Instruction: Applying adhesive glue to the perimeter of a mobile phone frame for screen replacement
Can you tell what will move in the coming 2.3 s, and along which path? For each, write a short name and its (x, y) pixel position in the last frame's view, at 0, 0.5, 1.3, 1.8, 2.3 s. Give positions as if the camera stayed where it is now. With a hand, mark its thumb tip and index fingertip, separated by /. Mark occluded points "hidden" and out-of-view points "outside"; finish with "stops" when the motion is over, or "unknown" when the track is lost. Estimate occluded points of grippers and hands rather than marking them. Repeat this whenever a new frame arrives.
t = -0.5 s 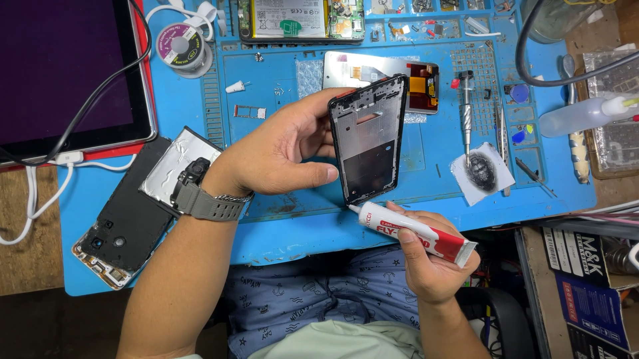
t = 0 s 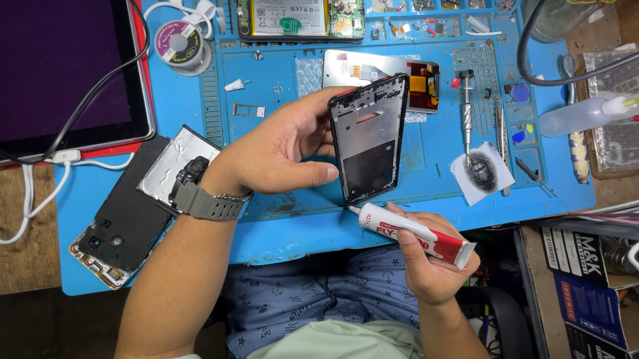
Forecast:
red and white glue tube: (414, 233) (415, 234) (419, 235) (418, 234) (433, 233)
left hand: (340, 171)/(364, 93) (339, 171)/(366, 98) (337, 170)/(362, 95) (338, 171)/(361, 94) (335, 125)/(357, 86)
right hand: (401, 231)/(406, 222) (400, 232)/(407, 226) (405, 233)/(412, 226) (405, 234)/(411, 226) (422, 231)/(429, 224)

